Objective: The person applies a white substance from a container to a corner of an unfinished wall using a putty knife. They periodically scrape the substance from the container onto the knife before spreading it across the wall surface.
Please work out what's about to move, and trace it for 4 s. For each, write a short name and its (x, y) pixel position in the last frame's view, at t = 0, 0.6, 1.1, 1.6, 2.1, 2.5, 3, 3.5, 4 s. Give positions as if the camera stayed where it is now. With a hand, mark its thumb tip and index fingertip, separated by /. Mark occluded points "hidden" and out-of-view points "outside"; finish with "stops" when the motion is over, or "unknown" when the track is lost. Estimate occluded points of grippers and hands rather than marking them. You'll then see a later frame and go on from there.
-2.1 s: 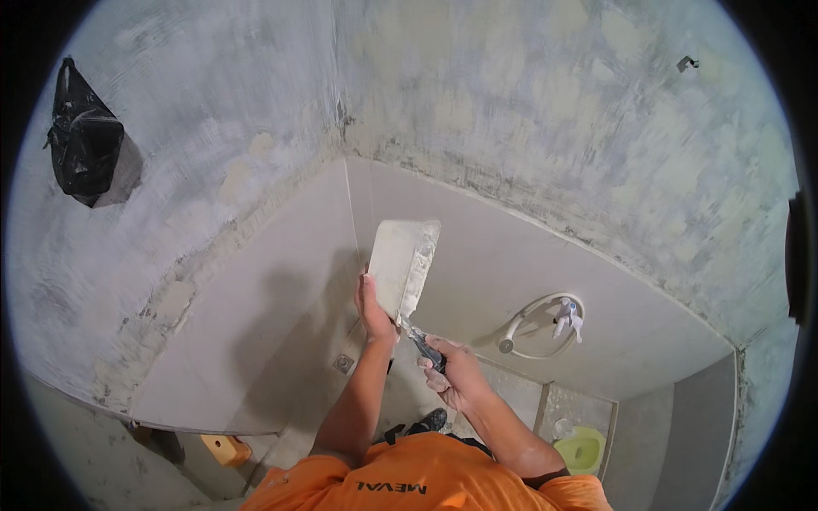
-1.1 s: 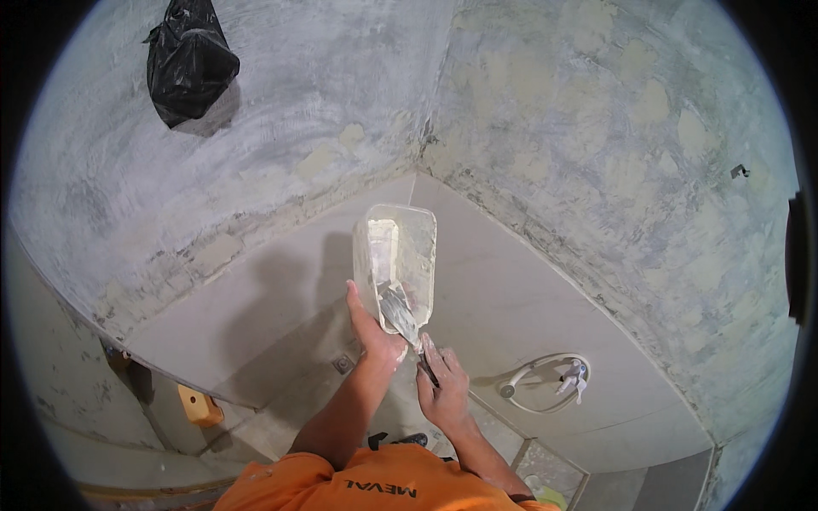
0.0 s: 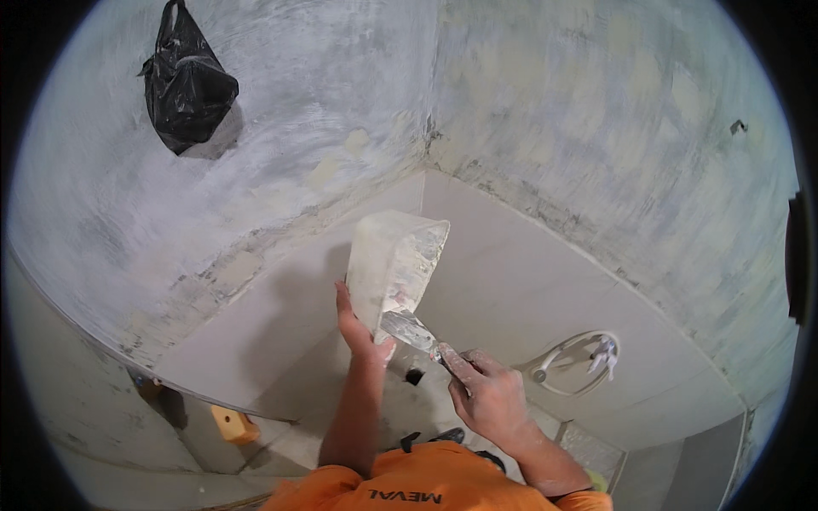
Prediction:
white plastic putty container: (394, 268) (332, 307) (258, 334) (182, 351) (214, 241) (299, 177) (328, 155) (361, 160) (381, 144)
putty knife with black and red handle: (432, 347) (415, 377) (390, 351) (320, 219) (347, 115) (409, 64) (398, 131) (434, 121) (431, 144)
left hand: (338, 280)/(371, 259) (293, 331)/(314, 309) (234, 377)/(260, 348) (173, 405)/(181, 361) (202, 300)/(206, 261) (280, 212)/(287, 193) (302, 181)/(316, 165) (326, 177)/(349, 165) (357, 166)/(369, 149)
right hand: (462, 380)/(452, 346) (459, 383)/(444, 380) (411, 368)/(384, 365) (339, 228)/(307, 239) (362, 124)/(342, 132) (416, 81)/(416, 68) (400, 159)/(407, 130) (439, 138)/(446, 129) (427, 166)/(435, 147)

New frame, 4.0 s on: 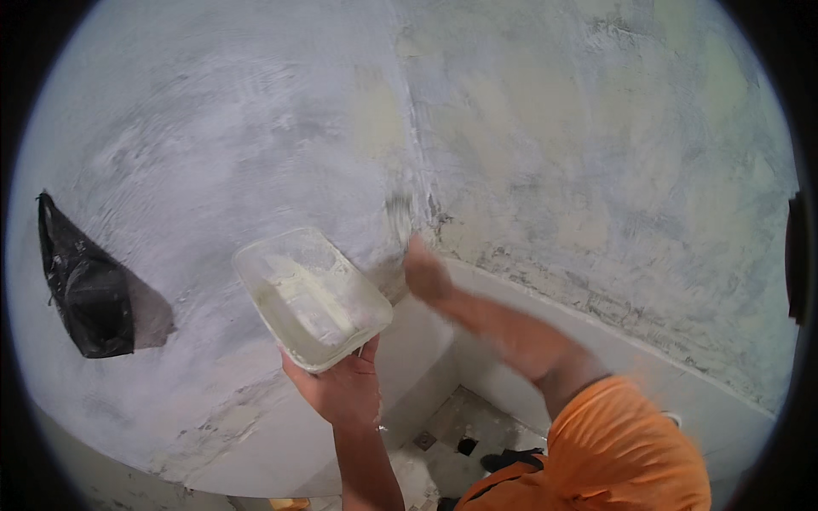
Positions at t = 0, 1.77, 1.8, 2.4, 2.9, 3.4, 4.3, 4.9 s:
white plastic putty container: (312, 298) (342, 354) (343, 353) (343, 344) (348, 337) (343, 349) (347, 341) (348, 353)
putty knife with black and red handle: (404, 230) (429, 308) (431, 305) (404, 252) (396, 164) (439, 295) (428, 250) (426, 297)
left hand: (284, 348)/(302, 304) (323, 397)/(336, 366) (323, 396)/(336, 364) (321, 387)/(338, 357) (321, 382)/(337, 350) (322, 388)/(336, 359) (328, 382)/(342, 354) (335, 386)/(346, 363)
right hand: (407, 258)/(409, 234) (443, 328)/(444, 306) (445, 327)/(447, 303) (418, 278)/(418, 254) (418, 196)/(418, 173) (450, 320)/(451, 300) (439, 280)/(444, 253) (442, 319)/(442, 300)

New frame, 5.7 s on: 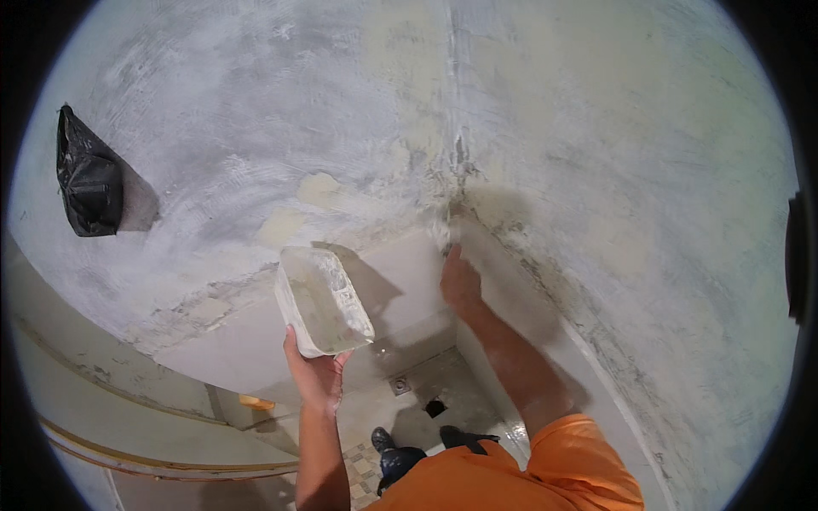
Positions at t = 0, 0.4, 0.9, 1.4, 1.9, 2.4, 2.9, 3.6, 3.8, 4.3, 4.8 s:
white plastic putty container: (322, 301) (332, 310) (292, 330) (263, 360) (263, 341) (279, 328) (321, 333) (343, 316) (341, 318) (337, 320) (352, 301)
putty knife with black and red handle: (444, 238) (431, 310) (358, 338) (328, 354) (385, 329) (384, 377) (382, 377) (395, 365) (394, 346) (364, 383) (406, 355)
left hand: (289, 329)/(314, 308) (301, 337)/(325, 317) (265, 361)/(286, 334) (241, 391)/(260, 362) (233, 376)/(259, 348) (232, 361)/(253, 332) (279, 347)/(288, 323) (306, 324)/(326, 313) (301, 329)/(322, 316) (298, 328)/(308, 321) (307, 303)/(323, 298)
right hand: (450, 268)/(457, 251) (432, 330)/(429, 340) (375, 335)/(365, 363) (339, 372)/(344, 372) (387, 345)/(393, 347) (408, 386)/(398, 388) (398, 383)/(406, 389) (411, 371)/(417, 381) (412, 360)/(406, 363) (383, 396)/(378, 379) (430, 360)/(415, 347)

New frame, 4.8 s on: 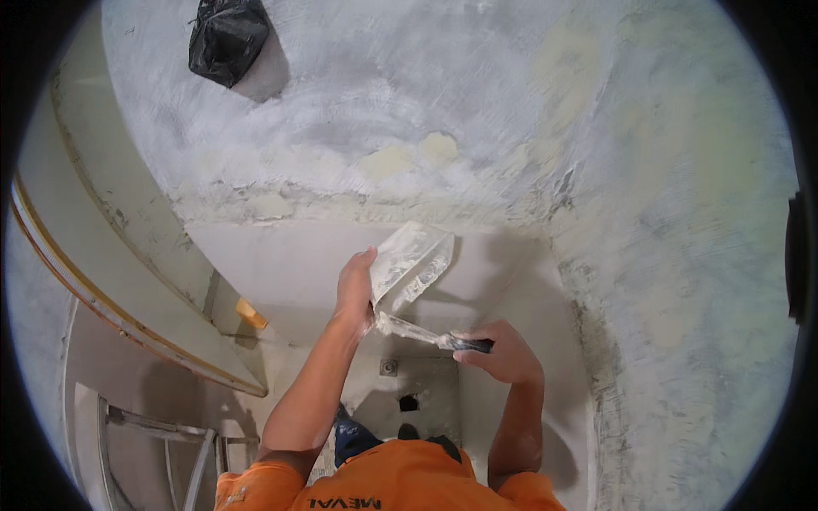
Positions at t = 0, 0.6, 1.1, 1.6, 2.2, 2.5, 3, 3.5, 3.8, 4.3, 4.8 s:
white plastic putty container: (410, 267) (477, 163) (446, 133) (478, 137) (472, 147) (491, 147) (453, 153) (516, 150) (470, 147) (490, 164) (448, 160)
putty knife with black and red handle: (438, 340) (596, 191) (625, 39) (576, 132) (596, 70) (558, 218) (626, 9) (573, 196) (637, 62) (562, 192) (601, 58)
left hand: (369, 248)/(384, 251) (419, 160)/(459, 171) (376, 141)/(419, 149) (403, 144)/(448, 150) (405, 147)/(452, 153) (408, 150)/(461, 149) (386, 150)/(428, 150) (444, 143)/(489, 146) (398, 146)/(444, 145) (418, 159)/(464, 160) (381, 158)/(425, 155)
right hand: (458, 355)/(450, 336) (613, 218)/(586, 200) (623, 62)/(639, 42) (567, 176)/(588, 147) (588, 116)/(601, 91) (570, 252)/(573, 236) (648, 54)/(645, 57) (597, 214)/(596, 215) (657, 108)/(657, 105) (562, 228)/(564, 227) (616, 99)/(618, 96)

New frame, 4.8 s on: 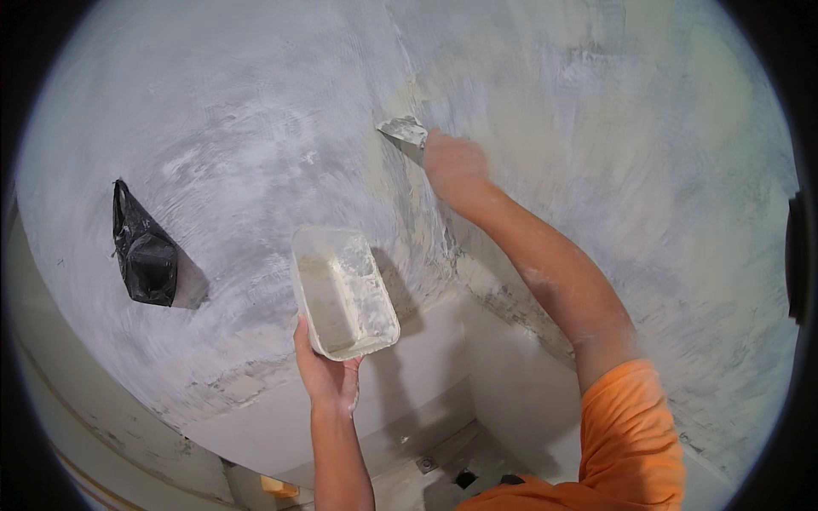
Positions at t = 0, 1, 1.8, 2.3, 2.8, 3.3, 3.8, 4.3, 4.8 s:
white plastic putty container: (344, 293) (319, 331) (343, 322) (344, 323) (356, 328) (361, 319) (330, 341) (353, 329) (327, 342)
putty knife with black and red handle: (409, 134) (410, 218) (409, 145) (458, 286) (424, 217) (453, 237) (424, 213) (453, 269) (412, 168)
left hand: (300, 318)/(328, 297) (286, 357)/(302, 337) (307, 347)/(328, 327) (309, 350)/(333, 331) (318, 348)/(341, 333) (323, 340)/(345, 324) (301, 361)/(312, 345) (315, 352)/(335, 335) (296, 360)/(309, 341)
right hand: (436, 157)/(438, 152) (417, 251)/(426, 241) (432, 182)/(437, 171) (480, 315)/(482, 293) (439, 251)/(444, 241) (479, 271)/(480, 240) (441, 248)/(445, 236) (473, 302)/(476, 277) (427, 204)/(429, 198)

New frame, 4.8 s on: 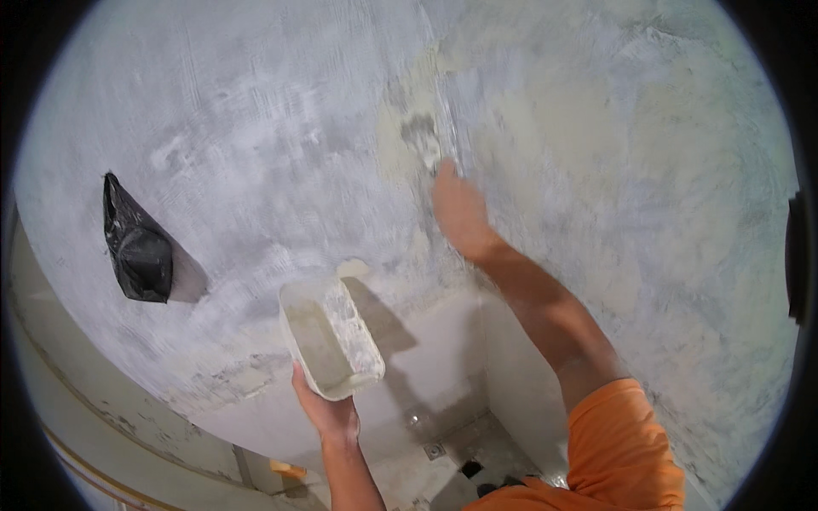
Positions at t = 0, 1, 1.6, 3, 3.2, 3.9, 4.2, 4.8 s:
white plastic putty container: (330, 337) (352, 332) (344, 332) (355, 323) (354, 319) (368, 322) (356, 319) (338, 326)
putty knife with black and red handle: (428, 147) (469, 264) (413, 122) (468, 289) (478, 270) (453, 250) (472, 276) (461, 265)
left hand: (295, 356)/(312, 336) (316, 362)/(340, 343) (305, 359)/(331, 342) (318, 345)/(346, 324) (311, 346)/(338, 325) (319, 351)/(346, 330) (308, 347)/(341, 325) (294, 358)/(322, 328)
right hand: (445, 186)/(447, 180) (487, 300)/(489, 286) (439, 165)/(444, 149) (496, 310)/(498, 300) (501, 287)/(501, 266) (472, 287)/(475, 274) (492, 298)/(493, 273) (476, 301)/(479, 284)

